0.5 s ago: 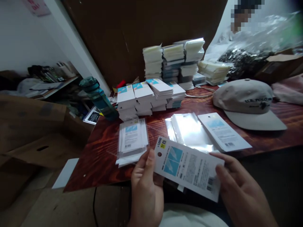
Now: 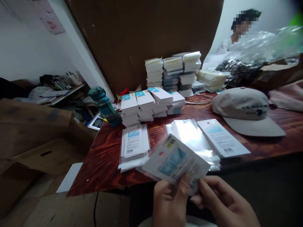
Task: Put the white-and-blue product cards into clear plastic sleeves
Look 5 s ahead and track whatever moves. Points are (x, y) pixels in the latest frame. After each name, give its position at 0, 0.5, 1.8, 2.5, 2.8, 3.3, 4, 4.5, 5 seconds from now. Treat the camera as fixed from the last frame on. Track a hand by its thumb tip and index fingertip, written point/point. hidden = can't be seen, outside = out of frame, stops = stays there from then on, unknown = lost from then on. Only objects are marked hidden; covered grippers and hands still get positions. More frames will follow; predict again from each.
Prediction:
white-and-blue product card: (176, 164) (151, 142) (131, 143) (131, 143) (131, 143) (131, 143) (131, 143) hidden hidden
clear plastic sleeve: (174, 165) (150, 144) (131, 144) (131, 144) (131, 144) (131, 144) (131, 144) hidden hidden
white-and-blue product card: (222, 137) (222, 137) (221, 144) (190, 152) (181, 148) (161, 140) (139, 134) (132, 144) (136, 137)
clear plastic sleeve: (192, 139) (192, 139) (177, 133) (167, 146) (164, 146) (161, 142) (140, 136) (132, 145) (135, 138)
clear plastic sleeve: hidden hidden hidden (202, 127) (202, 127) (202, 127) (202, 127) (176, 152) (173, 148)
left hand: (188, 175)/(192, 186) (150, 149)/(136, 139) (166, 129)/(162, 128) (157, 137)/(154, 135) (149, 137)/(148, 135) (159, 143)/(154, 139) (151, 144)/(146, 140) (126, 145)/(123, 142) (149, 138)/(160, 140)

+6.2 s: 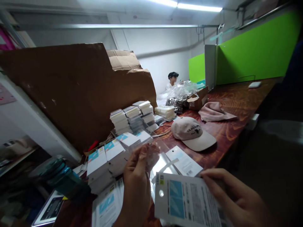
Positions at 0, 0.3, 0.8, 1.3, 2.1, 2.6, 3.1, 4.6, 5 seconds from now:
white-and-blue product card: (189, 174) (190, 178) (176, 166) (176, 161) (157, 161) (104, 213) hidden (111, 204) (111, 204)
clear plastic sleeve: (156, 161) (162, 167) (167, 164) (173, 161) (152, 165) (101, 216) hidden (111, 205) (111, 205)
white-and-blue product card: (184, 162) (184, 162) (184, 162) (184, 162) (184, 162) (184, 162) (184, 162) (189, 154) (174, 183)
clear plastic sleeve: hidden hidden hidden hidden hidden (155, 185) (155, 185) (153, 163) (152, 159)
left hand: (146, 148)/(148, 147) (158, 156)/(160, 154) (155, 158)/(159, 153) (180, 170)/(187, 172) (144, 162)/(139, 147) unknown

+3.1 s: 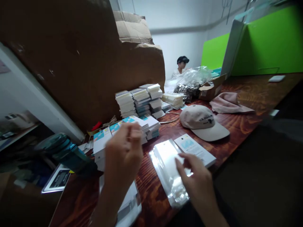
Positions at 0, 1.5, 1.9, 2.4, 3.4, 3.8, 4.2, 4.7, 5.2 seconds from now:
white-and-blue product card: (194, 149) (204, 142) (190, 169) (188, 148) (193, 146) (191, 142) (205, 144) (125, 178) (117, 191)
clear plastic sleeve: (168, 167) (164, 148) (168, 143) (168, 140) (193, 147) (190, 143) (204, 145) (124, 182) (117, 194)
left hand: (136, 130)/(139, 137) (163, 145)/(164, 147) (163, 129)/(161, 129) (166, 131)/(164, 129) (184, 141)/(185, 142) (198, 154)/(203, 154) (202, 164)/(208, 164) (23, 150)/(50, 127) unknown
right hand: (176, 161)/(177, 158) (214, 151)/(213, 149) (204, 156)/(198, 158) (209, 155)/(206, 158) (213, 163)/(210, 168) (208, 161)/(202, 161) (212, 161)/(212, 154) (137, 188)/(140, 179) (135, 191)/(135, 190)

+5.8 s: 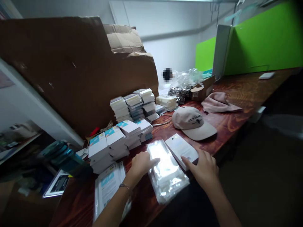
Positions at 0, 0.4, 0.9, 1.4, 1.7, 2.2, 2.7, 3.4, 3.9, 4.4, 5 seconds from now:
white-and-blue product card: (182, 150) (185, 148) (171, 168) (174, 154) (168, 148) (172, 143) (168, 179) (98, 199) (100, 189) stops
clear plastic sleeve: (166, 167) (164, 169) (143, 137) (150, 139) (154, 144) (171, 144) (168, 179) (98, 202) (99, 190) stops
white-and-blue product card: hidden hidden (182, 149) (182, 149) (182, 149) (182, 149) (182, 149) (182, 149) (182, 149) (182, 148) (160, 179)
clear plastic sleeve: hidden hidden hidden hidden hidden hidden hidden (161, 168) (161, 168) (160, 166) (138, 162)
left hand: (160, 158)/(150, 164) (156, 159)/(153, 165) (141, 135)/(141, 137) (152, 137)/(151, 135) (147, 134)/(145, 132) (170, 152)/(173, 148) (158, 180)/(163, 166) (27, 164)/(42, 156) (148, 162)/(143, 166) (150, 164)/(149, 164) (135, 148)/(134, 151)
right hand: (185, 155)/(195, 148) (192, 153)/(195, 148) (183, 156)/(180, 156) (188, 152)/(188, 151) (184, 155)/(183, 157) (185, 159)/(184, 159) (174, 159)/(172, 153) (117, 195)/(118, 187) (178, 157)/(191, 149) (186, 154)/(196, 147) (174, 162)/(175, 163)

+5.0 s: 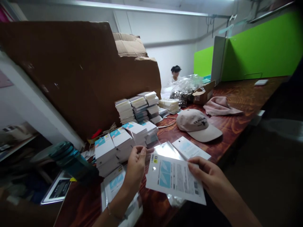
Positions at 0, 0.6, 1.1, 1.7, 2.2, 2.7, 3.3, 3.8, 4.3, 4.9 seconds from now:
white-and-blue product card: (175, 178) (177, 169) (178, 173) (162, 158) (159, 155) (161, 152) (121, 165) (99, 212) (111, 199) (117, 183)
clear plastic sleeve: (151, 161) (152, 162) (153, 162) (157, 158) (157, 156) (160, 154) (118, 171) (98, 216) (110, 202) (118, 184)
left hand: (148, 146)/(146, 150) (145, 148)/(148, 146) (144, 149)/(147, 147) (141, 148)/(141, 144) (155, 159)/(159, 157) (167, 171)/(172, 176) (122, 152)/(123, 139) (55, 157)/(59, 148) (88, 150)/(96, 144) (170, 161)/(161, 171)
right hand: (190, 160)/(189, 162) (190, 159)/(188, 161) (190, 160)/(188, 162) (185, 165)/(185, 168) (181, 169)/(180, 171) (182, 172)/(177, 166) (155, 181)/(155, 183) (132, 205)/(129, 201) (135, 204)/(132, 200) (194, 156)/(204, 149)

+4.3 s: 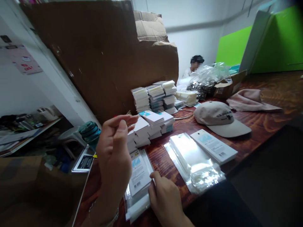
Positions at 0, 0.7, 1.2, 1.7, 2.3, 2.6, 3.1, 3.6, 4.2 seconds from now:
white-and-blue product card: (138, 173) (151, 158) (151, 158) (151, 158) (151, 158) (151, 158) (151, 158) (151, 158) hidden
clear plastic sleeve: (138, 175) (151, 159) (151, 159) (151, 159) (151, 159) (151, 159) (151, 159) (151, 159) hidden
white-and-blue product card: (213, 145) (213, 145) (214, 137) (224, 133) (204, 155) (197, 143) (187, 143) (187, 138) (176, 139)
clear plastic sleeve: (192, 158) (192, 158) (192, 158) (189, 153) (180, 142) (182, 140) (184, 144) (184, 140) (176, 145)
left hand: (124, 122)/(130, 119) (190, 149)/(178, 158) unknown
right hand: (154, 183)/(150, 179) (215, 148)/(227, 143) (226, 141)/(225, 139) (240, 141)/(238, 141) (220, 144)/(215, 149) (220, 144)/(215, 146) (209, 152)/(207, 160) (213, 156)/(206, 155) (190, 153)/(186, 156)

